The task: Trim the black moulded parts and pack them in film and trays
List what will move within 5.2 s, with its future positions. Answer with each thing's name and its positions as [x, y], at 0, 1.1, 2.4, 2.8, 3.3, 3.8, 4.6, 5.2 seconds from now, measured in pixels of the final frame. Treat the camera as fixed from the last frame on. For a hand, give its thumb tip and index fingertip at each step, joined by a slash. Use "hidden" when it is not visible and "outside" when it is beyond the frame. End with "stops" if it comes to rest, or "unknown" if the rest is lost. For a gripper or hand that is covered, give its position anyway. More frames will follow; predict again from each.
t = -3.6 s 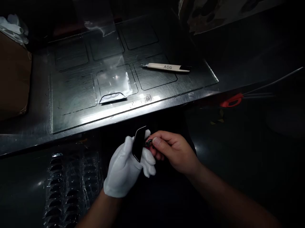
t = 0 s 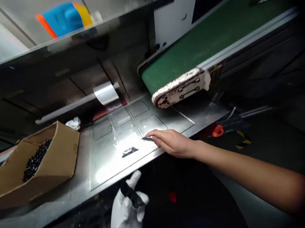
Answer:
black moulded plastic part: [132, 194] [156, 193] [175, 172] [172, 184] [161, 199] [157, 206] [144, 193] [145, 196]
cream utility knife: [152, 139] [165, 188] [185, 162] [173, 171] [165, 177] [162, 175] [164, 187] [166, 191]
left hand: [130, 191]/[137, 182] [147, 193]/[157, 179] [173, 170]/[176, 166] [172, 182]/[174, 177] [162, 194]/[166, 190] [153, 197]/[163, 199] [141, 191]/[141, 183] [145, 195]/[143, 187]
right hand: [153, 139]/[146, 136] [170, 221]/[170, 189] [193, 158]/[180, 155] [181, 167]/[170, 164] [168, 178]/[162, 173] [163, 185]/[160, 185] [165, 189]/[168, 188] [170, 193]/[175, 193]

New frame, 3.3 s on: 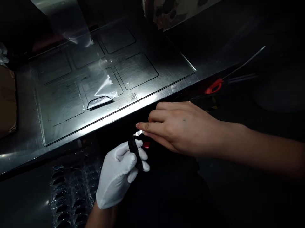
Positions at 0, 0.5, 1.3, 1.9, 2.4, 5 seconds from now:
black moulded plastic part: [135, 153] [133, 155] [115, 146] [116, 148] [114, 151] hidden
cream utility knife: [144, 132] [141, 129] [141, 140] [143, 143] [141, 143] [167, 69]
left hand: [137, 149]/[143, 144] [126, 152]/[137, 152] [110, 147]/[112, 139] [114, 151]/[114, 142] [117, 154]/[112, 145] unknown
right hand: [147, 132]/[142, 128] [140, 140]/[136, 140] [142, 144]/[146, 143] [147, 148]/[153, 147] [145, 148]/[143, 144] unknown

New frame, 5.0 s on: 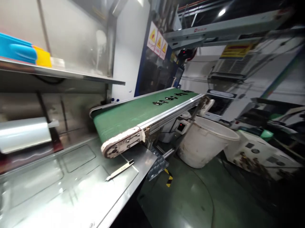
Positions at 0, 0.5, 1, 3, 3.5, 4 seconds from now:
cream utility knife: [120, 170] [120, 170] [120, 170] [122, 167] outside [114, 179]
orange air blow gun: hidden hidden [153, 175] hidden [122, 186] hidden

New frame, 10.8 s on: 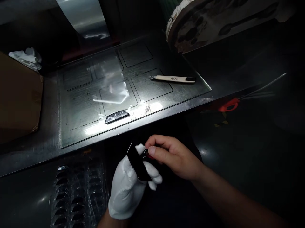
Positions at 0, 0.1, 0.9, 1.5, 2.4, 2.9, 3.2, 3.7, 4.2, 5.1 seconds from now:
black moulded plastic part: [138, 163] [138, 163] [137, 164] [140, 169] hidden hidden hidden [133, 162] [138, 171] [128, 169]
cream utility knife: [173, 79] [173, 79] [173, 79] [173, 79] [173, 79] [173, 79] [166, 78] [155, 146] [153, 158] [149, 164]
small black plastic sprue: [146, 154] [146, 154] [139, 154] [143, 158] [74, 158] hidden hidden hidden hidden hidden
left hand: [131, 166]/[140, 147] [131, 167]/[141, 147] [116, 155]/[140, 144] [138, 170]/[144, 153] unknown
right hand: [146, 149]/[147, 155] [147, 149]/[146, 156] [148, 160]/[142, 156] [143, 161]/[143, 159] [81, 152]/[73, 159] [15, 124]/[9, 122] [165, 74]/[159, 69] [162, 151]/[150, 150] [156, 212]/[151, 166] [141, 197]/[155, 168]

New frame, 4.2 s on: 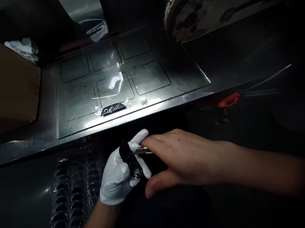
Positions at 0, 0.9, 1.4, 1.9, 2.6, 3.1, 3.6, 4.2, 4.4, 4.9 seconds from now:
black moulded plastic part: [131, 160] [121, 158] [137, 151] [141, 150] [137, 155] [139, 152] [143, 153] [140, 157] [138, 159] [132, 157]
cream utility knife: [148, 150] [142, 156] [150, 150] [154, 150] [150, 153] [154, 156] [153, 137] [147, 137] [148, 140] [141, 141]
left hand: [127, 163]/[140, 145] [117, 162]/[128, 147] [133, 154]/[143, 141] [136, 154]/[146, 140] [132, 157]/[141, 144] [134, 153]/[145, 141] [146, 153]/[150, 144] [141, 154]/[146, 148] [138, 156]/[147, 150] [131, 155]/[137, 148]
right hand: [147, 198]/[145, 156] [133, 185]/[149, 159] [145, 184]/[156, 154] [150, 183]/[160, 154] [144, 185]/[159, 158] [150, 183]/[159, 162] [158, 139]/[145, 129] [149, 138]/[143, 131] [151, 140]/[147, 137] [148, 142]/[152, 143]

